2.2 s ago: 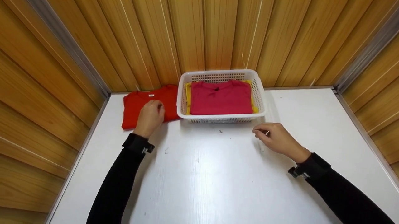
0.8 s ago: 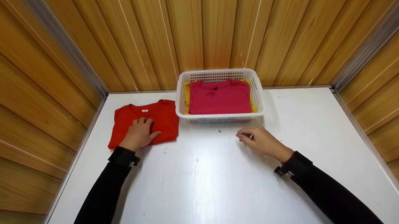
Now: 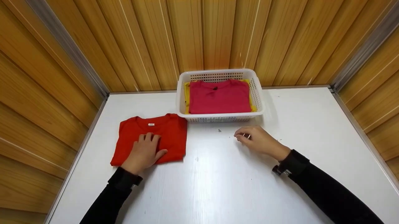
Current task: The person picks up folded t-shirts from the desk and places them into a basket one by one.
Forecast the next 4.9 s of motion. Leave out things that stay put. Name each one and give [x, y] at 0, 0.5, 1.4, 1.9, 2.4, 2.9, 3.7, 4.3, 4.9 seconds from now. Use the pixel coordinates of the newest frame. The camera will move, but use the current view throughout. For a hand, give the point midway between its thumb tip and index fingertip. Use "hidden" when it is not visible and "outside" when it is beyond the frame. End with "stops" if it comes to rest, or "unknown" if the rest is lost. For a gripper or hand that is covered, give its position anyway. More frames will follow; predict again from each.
folded red t-shirt: [150, 140] [157, 144] [159, 146] [170, 150] [194, 149] [218, 148] [224, 148] stops
left hand: [165, 147] [172, 152] [147, 140] [157, 143] [181, 144] [201, 145] [201, 139] [199, 133] [202, 132]
right hand: [240, 139] [229, 143] [186, 154] [198, 159] [224, 156] [246, 154] [247, 136] [253, 127] [249, 130]

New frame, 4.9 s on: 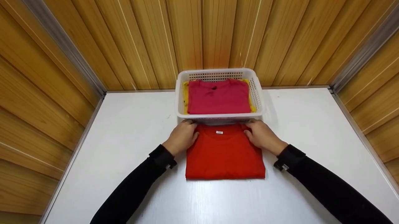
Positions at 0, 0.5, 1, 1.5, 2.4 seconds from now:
folded red t-shirt: [224, 152] [225, 152] [224, 152] [225, 151] [224, 128]
left hand: [201, 133] [200, 133] [199, 133] [199, 130] [196, 113]
right hand: [248, 131] [248, 129] [248, 129] [252, 126] [259, 109]

